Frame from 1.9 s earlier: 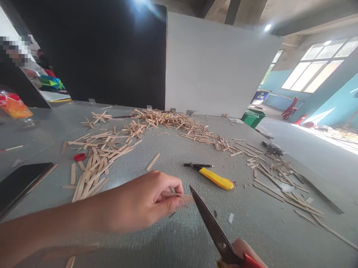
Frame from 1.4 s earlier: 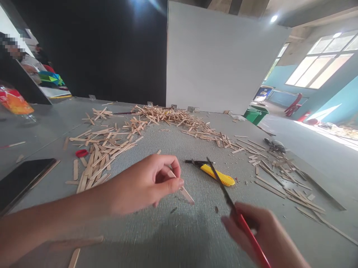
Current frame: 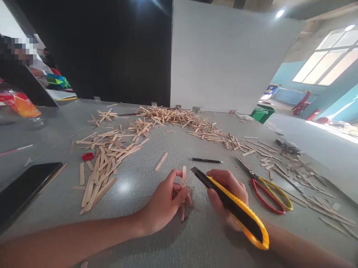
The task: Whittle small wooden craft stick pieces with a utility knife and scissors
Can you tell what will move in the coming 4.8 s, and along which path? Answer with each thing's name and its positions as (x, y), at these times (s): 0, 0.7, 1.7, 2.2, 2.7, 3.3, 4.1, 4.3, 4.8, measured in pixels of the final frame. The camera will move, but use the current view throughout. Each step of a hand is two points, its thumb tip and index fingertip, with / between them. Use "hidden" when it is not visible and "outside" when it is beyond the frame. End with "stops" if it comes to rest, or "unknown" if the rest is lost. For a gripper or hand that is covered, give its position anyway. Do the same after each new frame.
yellow and black utility knife: (230, 203) (218, 213) (221, 217) (223, 217) (227, 195) (228, 190) (236, 194) (234, 194) (232, 197)
small wooden craft stick: (183, 179) (185, 180) (185, 181) (183, 180) (184, 182) (183, 181) (197, 193) stops
left hand: (193, 186)/(186, 183) (195, 188)/(191, 187) (193, 189)/(190, 188) (193, 184)/(188, 181) (192, 181)/(189, 179) (188, 179)/(189, 178) (192, 195)/(200, 195) (191, 197)/(198, 201) (188, 197)/(193, 203)
right hand: (209, 189)/(209, 181) (202, 206)/(194, 195) (201, 203)/(193, 196) (198, 202)/(191, 194) (204, 184)/(193, 178) (204, 181)/(194, 177) (203, 178)/(204, 176) (201, 179)/(202, 177) (200, 183)/(201, 180)

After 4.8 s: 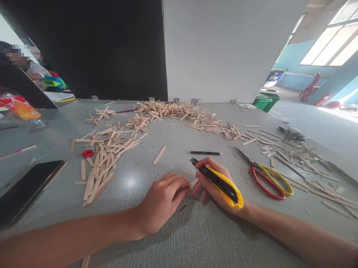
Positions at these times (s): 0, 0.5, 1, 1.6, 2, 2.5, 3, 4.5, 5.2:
yellow and black utility knife: (219, 182) (218, 182) (217, 182) (217, 185) (219, 185) (222, 189) (219, 195) (220, 215) (219, 214)
small wooden craft stick: (191, 185) (192, 184) (192, 185) (192, 188) (191, 184) (185, 177) (189, 184) (182, 171) (181, 170)
left hand: (184, 187)/(189, 192) (183, 188)/(190, 191) (185, 189)/(195, 185) (185, 189)/(199, 193) (185, 186)/(193, 187) (185, 179)/(190, 181) (187, 184)/(189, 191) (187, 183)/(189, 180) (185, 181)/(187, 180)
right hand: (195, 172)/(197, 170) (194, 173)/(196, 171) (194, 175)/(195, 174) (193, 178)/(195, 176) (195, 173)/(195, 172) (196, 172)/(197, 169) (196, 183)/(196, 177) (198, 196)/(192, 186) (196, 193)/(191, 190)

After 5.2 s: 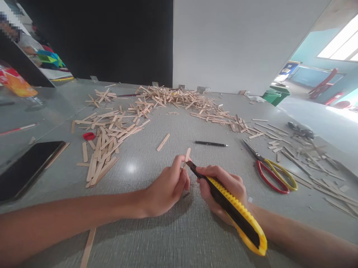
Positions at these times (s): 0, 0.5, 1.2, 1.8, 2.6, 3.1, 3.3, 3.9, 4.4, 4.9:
yellow and black utility knife: (227, 203) (225, 198) (229, 169) (227, 175) (226, 161) (236, 160) (232, 172) (228, 171) (225, 172) (224, 174)
small wooden craft stick: (186, 159) (186, 158) (187, 155) (183, 154) (186, 154) (193, 156) (195, 174) (196, 171) (195, 171) (193, 173)
left hand: (191, 169)/(192, 168) (192, 167)/(193, 166) (191, 163)/(192, 167) (189, 160)/(190, 161) (191, 163)/(190, 164) (193, 166)/(199, 166) (195, 176)/(203, 186) (189, 175)/(197, 175) (187, 171)/(194, 177) (180, 173)/(188, 181)
right hand: (201, 182)/(197, 178) (198, 180)/(197, 175) (206, 161)/(200, 161) (200, 169)/(195, 160) (206, 156)/(199, 154) (217, 147)/(213, 148) (204, 159)/(210, 159) (201, 159)/(204, 160) (200, 160)/(202, 161) (198, 162)/(200, 163)

